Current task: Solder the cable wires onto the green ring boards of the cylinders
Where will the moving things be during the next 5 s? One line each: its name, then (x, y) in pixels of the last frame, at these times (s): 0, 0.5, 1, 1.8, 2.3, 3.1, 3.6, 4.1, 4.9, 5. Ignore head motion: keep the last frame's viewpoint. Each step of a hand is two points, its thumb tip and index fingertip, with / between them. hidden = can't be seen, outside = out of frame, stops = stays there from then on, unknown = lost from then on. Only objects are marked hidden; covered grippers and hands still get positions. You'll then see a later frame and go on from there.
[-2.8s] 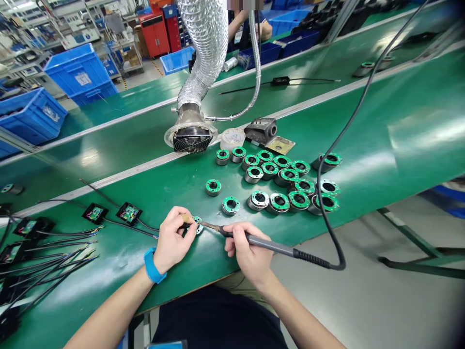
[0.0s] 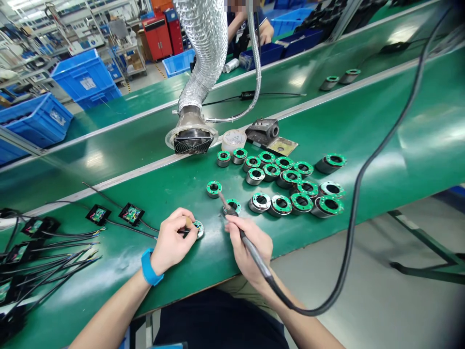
soldering iron: (251, 249) (238, 223) (237, 223) (236, 229) (227, 233) (215, 235) (261, 257) (257, 263) (267, 245) (265, 244)
metal cylinder with green ring board: (197, 229) (206, 238) (179, 203) (95, 169) stops
metal cylinder with green ring board: (232, 207) (229, 210) (226, 210) (221, 217) (201, 224) (199, 225) stops
black circuit box with cables: (132, 213) (132, 213) (114, 204) (28, 207) stops
black circuit box with cables: (98, 214) (98, 214) (98, 214) (93, 221) (129, 234) (124, 234) stops
left hand: (196, 228)/(192, 238) (195, 228)/(192, 236) (180, 214)/(179, 205) (157, 241)/(154, 238) (202, 227)/(201, 229) (194, 223)/(194, 229) (197, 225)/(196, 232) (198, 224)/(197, 231) stops
right hand: (231, 226)/(225, 219) (230, 215)/(224, 200) (225, 215)/(224, 199) (219, 220)/(218, 206) (205, 225)/(206, 216) (196, 230)/(198, 214) (237, 236)/(228, 238) (237, 244)/(228, 248) (245, 227)/(233, 233) (243, 227)/(232, 233)

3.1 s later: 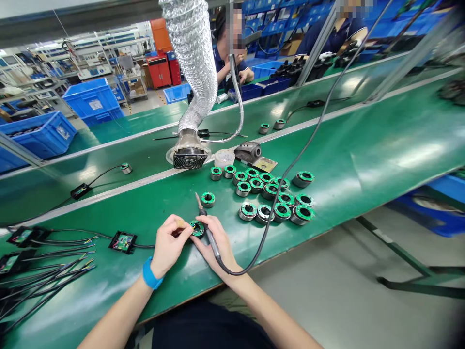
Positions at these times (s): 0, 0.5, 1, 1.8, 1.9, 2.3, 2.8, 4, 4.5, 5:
soldering iron: (211, 238) (251, 255) (247, 259) (255, 244) (254, 243) (253, 246) (259, 247) (259, 247) (250, 253) (216, 202)
left hand: (193, 226)/(192, 232) (195, 228)/(194, 236) (196, 228)/(195, 234) (197, 227)/(197, 235) (197, 227)/(197, 235) (197, 227)/(196, 235) (198, 227)/(196, 235) (198, 232)/(195, 240) (198, 232)/(194, 240) (201, 251)/(197, 228)
right hand: (194, 234)/(196, 219) (230, 238)/(223, 240) (230, 243)/(222, 248) (237, 228)/(227, 235) (235, 228)/(226, 236) (234, 229)/(224, 237) (242, 230)/(232, 237) (241, 232)/(231, 239) (233, 235)/(225, 231) (208, 197)/(208, 184)

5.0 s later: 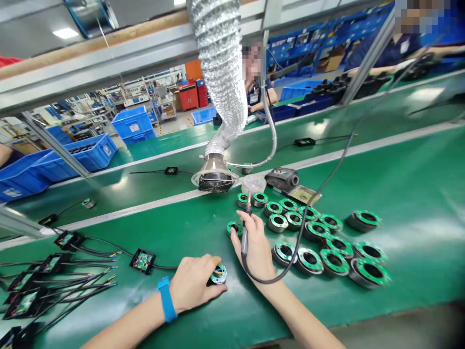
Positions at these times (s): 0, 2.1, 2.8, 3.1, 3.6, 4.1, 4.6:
soldering iron: (246, 236) (244, 220) (255, 248) (238, 269) (238, 272) (235, 272) (241, 268)
metal cylinder with green ring board: (218, 274) hidden (80, 242) hidden hidden hidden hidden
metal cylinder with green ring board: hidden hidden (231, 267) (226, 271) (223, 271) (219, 269) (217, 270)
metal cylinder with green ring board: (233, 229) hidden hidden (250, 226) stops
black circuit box with cables: (171, 171) (171, 171) (168, 234) (157, 234) (157, 232) (159, 239) (160, 238)
right hand: (236, 228)/(237, 213) (250, 225)/(239, 206) (242, 240)/(241, 226) (220, 270)/(223, 250) (222, 271)/(220, 251) (217, 269)/(216, 250) (220, 259)/(222, 248)

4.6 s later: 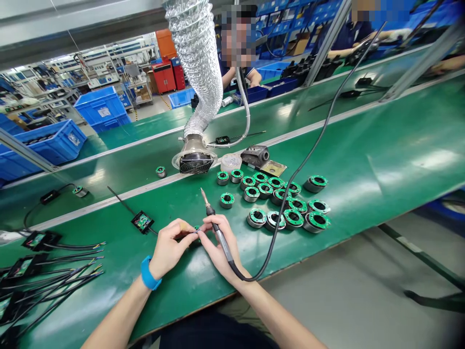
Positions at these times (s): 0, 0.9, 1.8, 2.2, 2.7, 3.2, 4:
soldering iron: (220, 236) (225, 247) (256, 260) (260, 259) (256, 257) (253, 256) (262, 259)
right hand: (202, 232)/(203, 222) (209, 236)/(208, 231) (233, 245)/(225, 247) (238, 243)/(230, 243) (234, 243)/(226, 243) (231, 241)/(223, 243) (240, 245)/(232, 245)

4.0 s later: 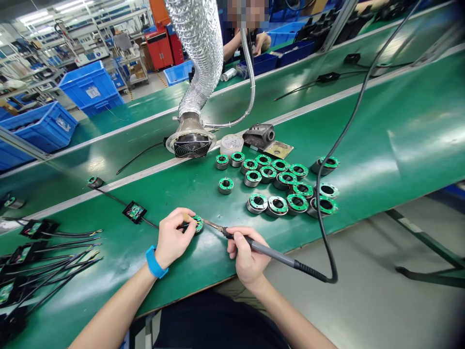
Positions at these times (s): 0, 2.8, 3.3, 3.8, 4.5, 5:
soldering iron: (258, 247) hidden hidden (219, 212) (218, 209) (214, 231)
metal cylinder with green ring board: (196, 224) (116, 144) stops
metal cylinder with green ring board: (95, 182) (95, 182) (146, 193) (198, 204) (208, 201) (194, 227)
black circuit box with cables: (92, 162) (92, 162) (92, 162) (92, 162) (117, 190) (126, 222)
left hand: (195, 221)/(195, 227) (78, 176)/(71, 175) (102, 184)/(98, 182) (158, 156)/(154, 161) (157, 187)/(158, 193) (194, 230)/(186, 232)

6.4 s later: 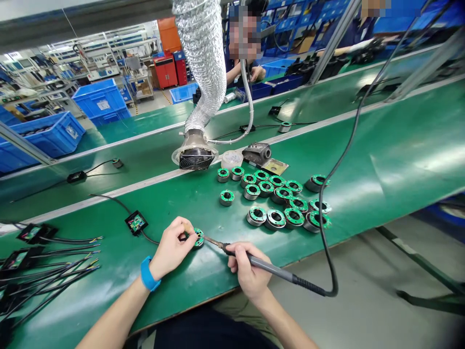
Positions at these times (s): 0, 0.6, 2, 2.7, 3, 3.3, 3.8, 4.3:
soldering iron: (258, 263) (259, 256) (251, 259) (258, 256) (254, 256) (235, 211) (225, 208) (220, 205)
metal cylinder with green ring board: (197, 238) (197, 239) (195, 241) (195, 240) (195, 239) (195, 240) (194, 242) (122, 171)
metal cylinder with green ring board: (227, 198) (227, 198) (227, 198) (227, 198) (227, 198) (226, 198) (220, 205) (215, 205)
black circuit box with cables: (136, 223) (136, 223) (136, 223) (136, 223) (136, 223) (136, 223) (136, 223) (88, 180)
left hand: (198, 234)/(194, 242) (197, 235)/(195, 241) (197, 233)/(197, 241) (199, 238)/(199, 241) (199, 237)/(199, 240) (199, 237)/(199, 241) (201, 247)/(199, 232) (130, 169)/(127, 165)
right hand: (236, 244)/(226, 251) (240, 240)/(228, 246) (228, 241)/(220, 245) (236, 237)/(225, 243) (234, 237)/(224, 237) (226, 203)/(226, 188) (220, 204)/(217, 188) (218, 202)/(213, 187)

